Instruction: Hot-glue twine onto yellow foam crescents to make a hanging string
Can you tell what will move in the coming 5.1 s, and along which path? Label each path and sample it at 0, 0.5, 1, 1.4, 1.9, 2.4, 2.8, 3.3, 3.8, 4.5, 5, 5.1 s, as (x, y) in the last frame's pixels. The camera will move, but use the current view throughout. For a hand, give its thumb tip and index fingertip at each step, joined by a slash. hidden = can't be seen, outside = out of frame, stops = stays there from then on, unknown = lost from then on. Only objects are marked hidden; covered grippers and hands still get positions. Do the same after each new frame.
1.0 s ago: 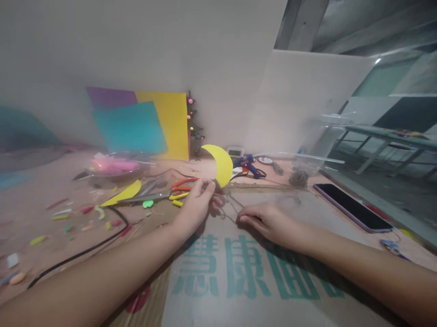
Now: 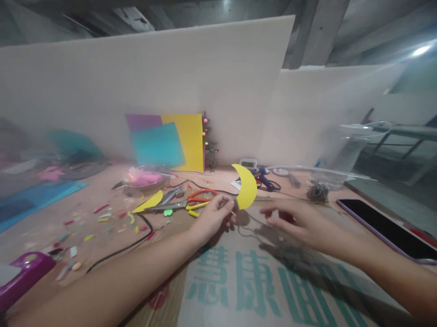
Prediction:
yellow foam crescent: (249, 186) (241, 183) (241, 182) (241, 183) (246, 188) (272, 217) (266, 224) (276, 232) (283, 240) (277, 224) stops
length of twine: (251, 221) (244, 216) (244, 214) (245, 215) (245, 221) (246, 216) (251, 218) (259, 220) (266, 218) (247, 215) (249, 217) (249, 218)
left hand: (238, 200)/(232, 206) (239, 205)/(232, 207) (238, 204)/(231, 208) (239, 204)/(231, 208) (239, 208)/(233, 211) (249, 230)/(248, 231) (248, 228)/(246, 230) (251, 232)/(250, 233) (253, 240)/(251, 241) (251, 229)/(247, 232) stops
right hand: (265, 214)/(257, 206) (248, 225)/(240, 219) (252, 231)/(250, 240) (251, 230)/(250, 239) (250, 237)/(251, 240) (264, 234)/(261, 233) (266, 212)/(263, 212) (272, 205)/(269, 207) (280, 189)/(282, 192) (259, 226)/(248, 206) (259, 230)/(255, 223) (258, 231)/(253, 215)

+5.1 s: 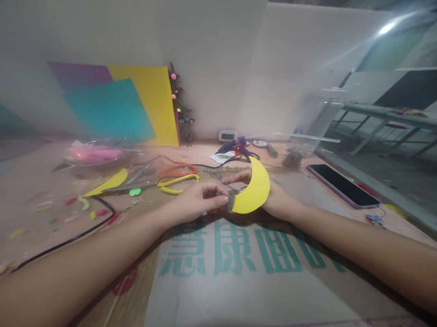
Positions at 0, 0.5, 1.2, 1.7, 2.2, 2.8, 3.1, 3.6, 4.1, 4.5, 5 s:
yellow foam crescent: (257, 191) (259, 193) (256, 190) (246, 177) (243, 169) (238, 170) (237, 171) (237, 172) (240, 167) stops
length of twine: (229, 188) (228, 188) (228, 188) (229, 190) (225, 185) (223, 182) stops
left hand: (232, 200)/(227, 203) (232, 201)/(226, 204) (231, 201)/(227, 203) (230, 195)/(226, 195) (225, 190)/(219, 190) (227, 193)/(221, 195) (225, 192)/(220, 196) (226, 193)/(220, 197) (226, 192)/(220, 186) (226, 192)/(224, 193) (226, 192)/(225, 192)
right hand: (238, 199)/(233, 185) (236, 214)/(227, 198) (239, 194)/(236, 192) (241, 196)/(236, 193) (249, 172)/(244, 184) (239, 186)/(241, 195) (239, 189)/(240, 197) (237, 190)/(238, 196) stops

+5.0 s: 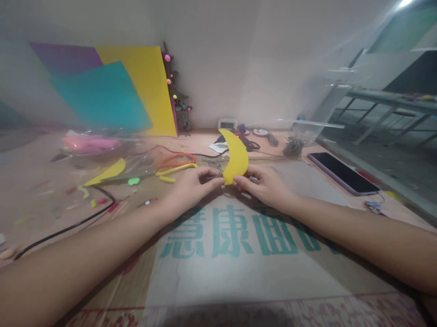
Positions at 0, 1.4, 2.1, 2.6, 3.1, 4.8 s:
yellow foam crescent: (238, 156) (230, 197) (223, 209) (223, 209) stops
length of twine: (221, 170) (221, 175) (224, 176) (224, 175) (226, 183) (235, 197)
left hand: (224, 179)/(223, 180) (215, 172)/(209, 183) (219, 172)/(214, 183) (218, 172)/(213, 183) (216, 169)/(208, 182) (218, 170)/(214, 181)
right hand: (235, 178)/(234, 184) (237, 188)/(231, 188) (233, 183)/(225, 170) (232, 185)/(225, 169) (242, 183)/(236, 187) (240, 140)/(244, 142)

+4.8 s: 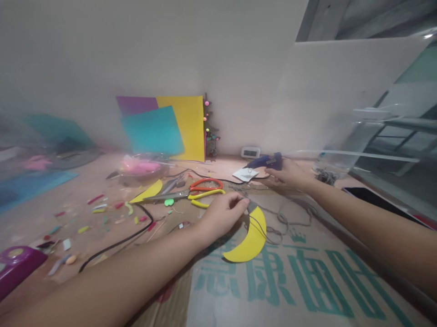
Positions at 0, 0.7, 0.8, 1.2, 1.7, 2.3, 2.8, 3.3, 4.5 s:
blue hot glue gun: (267, 162) (307, 208) (306, 209) (299, 218) (298, 221) (297, 221) (296, 223) (296, 223) (300, 221)
right hand: (266, 170)/(269, 172) (293, 215)/(287, 215) (292, 219)/(287, 217) (284, 227)/(292, 226) (283, 230)/(291, 230) (282, 228)/(294, 230) (280, 232)/(292, 231) (278, 230)/(292, 231) (283, 227)/(295, 228)

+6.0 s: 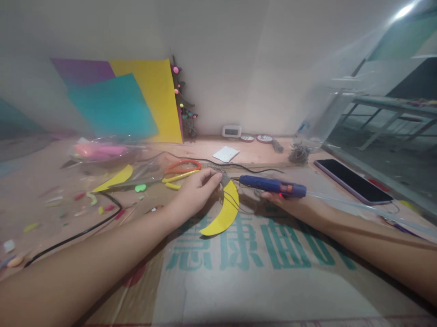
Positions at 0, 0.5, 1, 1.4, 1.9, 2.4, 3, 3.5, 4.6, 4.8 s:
yellow foam crescent: (228, 213) (230, 212) (230, 212) (230, 211) (228, 207) (228, 208) (230, 221) (233, 225) (236, 201) (235, 201)
blue hot glue gun: (273, 186) (291, 155) (248, 139) (242, 142) stops
length of twine: (237, 206) (242, 205) (244, 205) (244, 205) (240, 203) (232, 188) (235, 183) (234, 183) (232, 171) (232, 171)
left hand: (222, 175)/(217, 188) (221, 173)/(215, 187) (223, 175)/(217, 188) (223, 175)/(217, 188) (219, 172)/(215, 184) (220, 171)/(214, 184) (227, 181)/(221, 194) (230, 184)/(222, 197) (234, 189)/(230, 193) (232, 185)/(227, 192)
right hand: (260, 191)/(271, 194) (282, 159)/(273, 178) (246, 145)/(249, 149) (243, 148)/(248, 152) (242, 186)/(249, 177) (241, 192)/(241, 191) (244, 182)/(244, 186) (243, 184)/(243, 187) (245, 184)/(251, 195) (245, 184)/(251, 195)

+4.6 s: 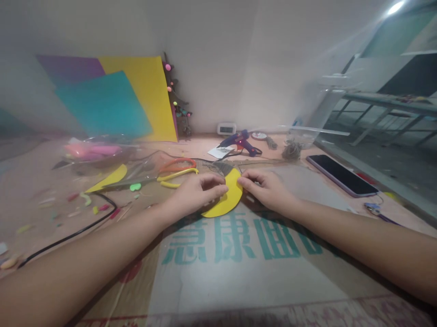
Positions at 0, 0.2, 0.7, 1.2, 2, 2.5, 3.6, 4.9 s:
yellow foam crescent: (230, 197) (229, 197) (234, 206) (235, 214) (236, 203) (235, 202) (235, 201) (250, 196)
length of twine: (225, 168) (226, 168) (222, 178) (227, 180) (232, 172) (230, 170) (222, 174) (226, 172)
left hand: (227, 185)/(225, 189) (226, 182)/(221, 189) (214, 164)/(216, 177) (223, 180)/(218, 186) (219, 174)/(214, 181) (218, 172)/(214, 179) (218, 170)/(215, 183) (223, 179)/(218, 174)
right hand: (238, 180)/(245, 191) (238, 180)/(245, 191) (238, 184)/(243, 195) (240, 182)/(233, 173) (252, 168)/(245, 160) (248, 176)/(241, 172) (239, 182)/(243, 191) (242, 172)/(248, 185)

